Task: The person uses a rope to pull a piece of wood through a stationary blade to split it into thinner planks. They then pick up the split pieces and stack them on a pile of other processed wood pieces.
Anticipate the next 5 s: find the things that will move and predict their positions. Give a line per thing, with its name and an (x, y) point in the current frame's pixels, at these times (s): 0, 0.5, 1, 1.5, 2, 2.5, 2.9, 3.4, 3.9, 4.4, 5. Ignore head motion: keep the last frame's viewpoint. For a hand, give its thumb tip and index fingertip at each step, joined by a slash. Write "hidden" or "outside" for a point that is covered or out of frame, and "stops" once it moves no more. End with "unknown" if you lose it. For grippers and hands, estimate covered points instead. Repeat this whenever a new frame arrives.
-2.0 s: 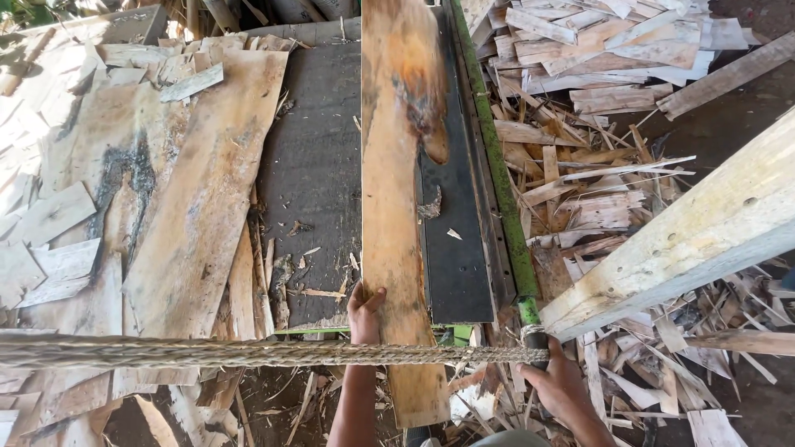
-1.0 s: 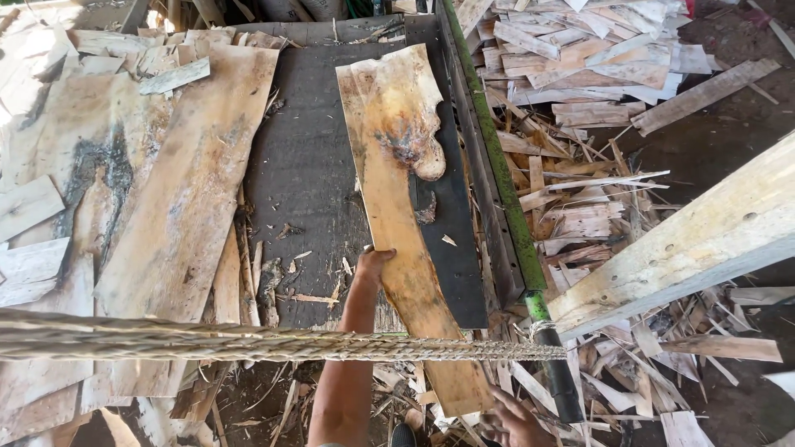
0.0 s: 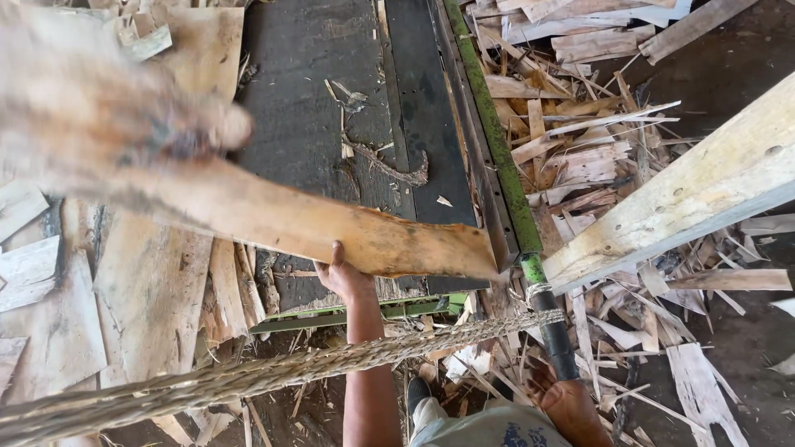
wood veneer sheet with dark knot: (211, 186) (244, 247) (252, 250) (269, 250) (281, 248) (262, 250) (263, 260) (299, 293) (296, 235) (375, 181) (380, 205)
green lever blade with black handle: (501, 168) (502, 173) (489, 181) (491, 196) (508, 161) (483, 200) (487, 168) (492, 149) stops
left hand: (341, 243)/(318, 245) (365, 265)/(370, 263) (345, 256)/(345, 259) (367, 250)/(364, 256) (371, 250)/(368, 252) (368, 254)/(368, 254) (357, 301)/(359, 298) (333, 329)/(329, 339) (334, 287)/(334, 287) (368, 247)/(356, 248) (384, 310)/(381, 304)
right hand: (552, 368)/(544, 360) (562, 345)/(551, 327) (518, 338)/(525, 310) (518, 343)/(533, 311) (552, 329)/(559, 290) (512, 346)/(522, 326) (535, 325)/(531, 313) (479, 365)/(489, 332) (448, 391)/(454, 342) (441, 371)/(438, 350) (492, 332)/(482, 328)

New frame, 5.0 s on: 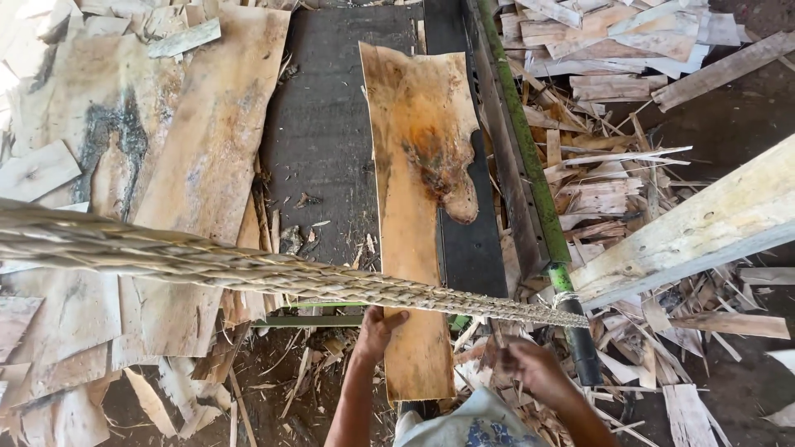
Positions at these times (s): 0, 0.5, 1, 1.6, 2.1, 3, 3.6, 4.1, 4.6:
wood veneer sheet with dark knot: (412, 211) (425, 215) (428, 203) (427, 198) (424, 212) (398, 220) (352, 245) (319, 270) (295, 292)
green lever blade with black handle: (528, 168) (530, 172) (523, 184) (508, 206) (530, 184) (532, 184) (510, 185) stops
left hand: (407, 313)/(402, 308) (404, 314)/(410, 305) (419, 300)/(413, 274) (418, 314)/(408, 291) (409, 289)/(406, 276) (357, 324)/(366, 318) (288, 355)/(285, 334) (251, 371)/(247, 340) (178, 415)/(184, 382)
right hand: (512, 345)/(500, 341) (552, 342)/(565, 303) (547, 346)/(565, 318) (517, 361)/(531, 342) (553, 346)/(568, 323) (552, 345)/(559, 334) (563, 338)/(550, 325) (411, 345)/(428, 308) (389, 287)/(384, 270)

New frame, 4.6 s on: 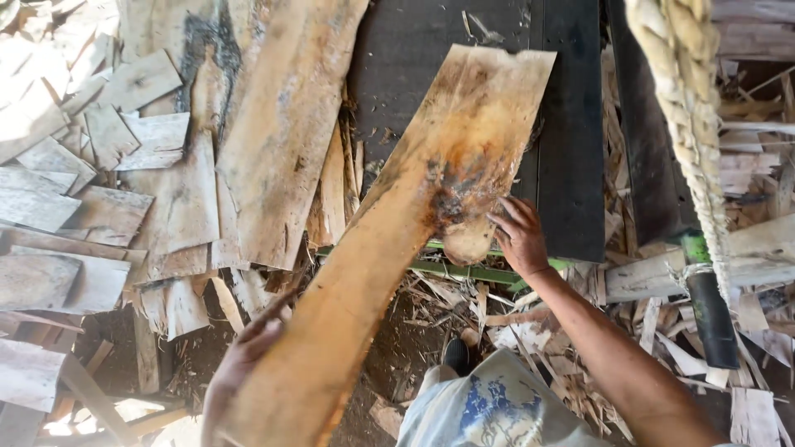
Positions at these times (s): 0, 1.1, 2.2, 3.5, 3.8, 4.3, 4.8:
wood veneer sheet with dark knot: (404, 217) (245, 192) (462, 164) (557, 99) (558, 100) (561, 96) (566, 96)
green lever blade with black handle: (652, 124) (652, 124) (652, 124) (664, 145) (712, 113) (653, 151) (672, 144)
left hand: (300, 314)/(298, 287) (174, 198)/(182, 190) (451, 281)/(444, 268) (517, 218)/(511, 205) (517, 216)/(510, 203) (522, 220)/(507, 215) (525, 215)/(507, 196)
right hand: (492, 226)/(490, 208) (504, 239)/(515, 198) (557, 268)/(564, 252) (653, 319)/(670, 300) (713, 302)/(729, 276) (637, 325)/(659, 297) (667, 316)/(684, 303)

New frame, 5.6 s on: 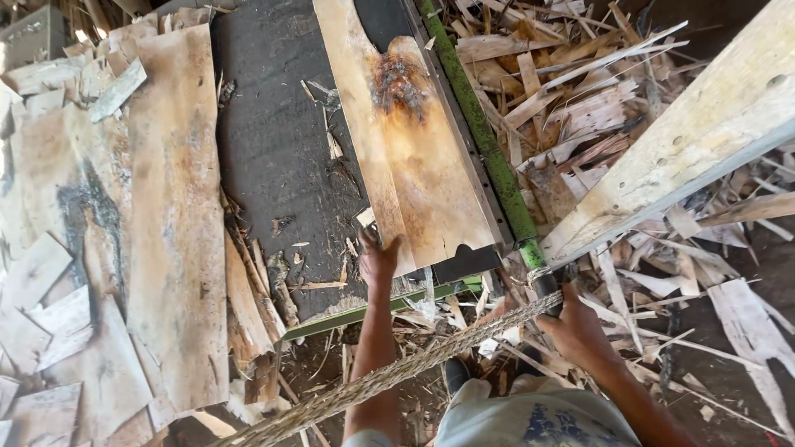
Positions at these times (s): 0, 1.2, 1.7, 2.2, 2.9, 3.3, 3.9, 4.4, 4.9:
wood veneer sheet with dark knot: (400, 122) (385, 115) (393, 136) (397, 150) (395, 223) (316, 235) (41, 396) outside outside
green lever blade with black handle: (487, 155) (461, 137) (472, 159) (487, 185) (469, 187) stops
left hand: (399, 238)/(361, 227) (570, 269)/(549, 270) (440, 263)/(405, 239) (395, 266)/(388, 264) (404, 347)/(400, 338) (349, 398)/(346, 385) outside outside (212, 435)/(226, 420)
right hand: (538, 319)/(553, 295) (533, 318)/(547, 311) (546, 327)/(563, 299) (572, 340)/(552, 330) (493, 367)/(500, 342) (448, 385)/(443, 362) (262, 440)/(259, 424) outside (286, 446)/(285, 431)

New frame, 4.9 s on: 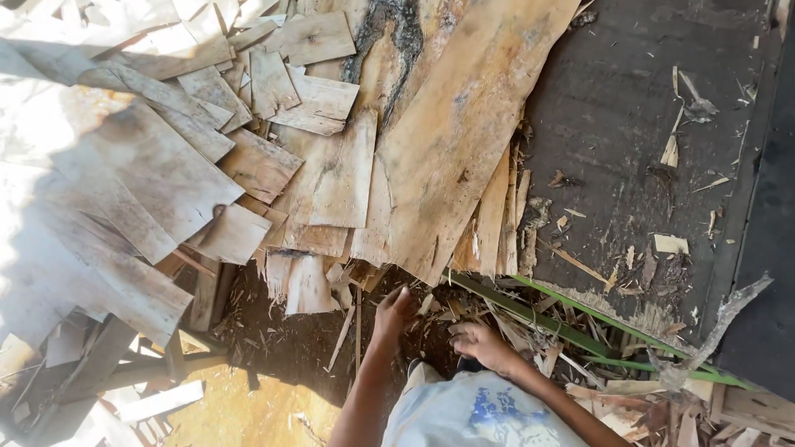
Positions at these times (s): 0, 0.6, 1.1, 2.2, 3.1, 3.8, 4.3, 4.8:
long tan veneer sheet with tapered end: (472, 112) (480, 115) (517, 142) (760, 217) (769, 254) (774, 242) (757, 216) (756, 227)
left hand: (405, 292)/(405, 288) (440, 277)/(440, 285) (442, 265)/(443, 274) (726, 333)/(754, 351) (731, 396)/(704, 357) (717, 399)/(693, 363) (693, 361)/(671, 324) (699, 362)/(659, 319)
right hand: (456, 351)/(450, 336) (481, 253)/(469, 245) (520, 306)/(531, 288) (696, 369)/(703, 343) (775, 414)/(774, 400) outside outside outside

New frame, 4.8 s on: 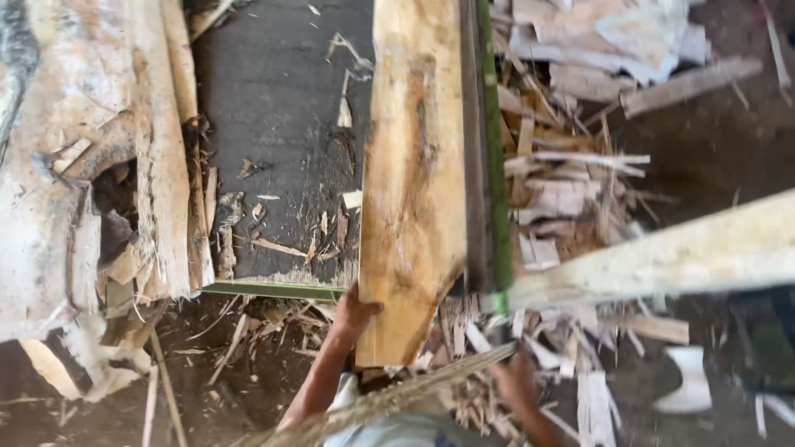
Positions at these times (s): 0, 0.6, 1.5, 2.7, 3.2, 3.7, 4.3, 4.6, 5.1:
long tan veneer sheet with tapered end: (414, 161) (397, 177) (401, 189) (415, 192) (418, 189) (416, 181) (421, 165) (420, 149) (418, 143)
green lever blade with black handle: (491, 186) (495, 179) (505, 186) (511, 180) (511, 181) (517, 174) (498, 192) (512, 182) (506, 193)
left hand: (380, 304)/(353, 275) (358, 321)/(348, 300) (453, 328)/(447, 291) (404, 325)/(398, 328) (409, 335)/(406, 332) (410, 321)/(407, 322) (415, 307)/(409, 302) (416, 286)/(412, 284) (416, 261)/(410, 254)
right hand: (485, 354)/(506, 330) (504, 358)/(515, 333) (521, 354)/(518, 340) (456, 384)/(455, 374) (564, 364)/(534, 355) (533, 374)/(545, 338) (506, 377)/(521, 347) (523, 374)/(536, 345) (513, 373)/(529, 343)

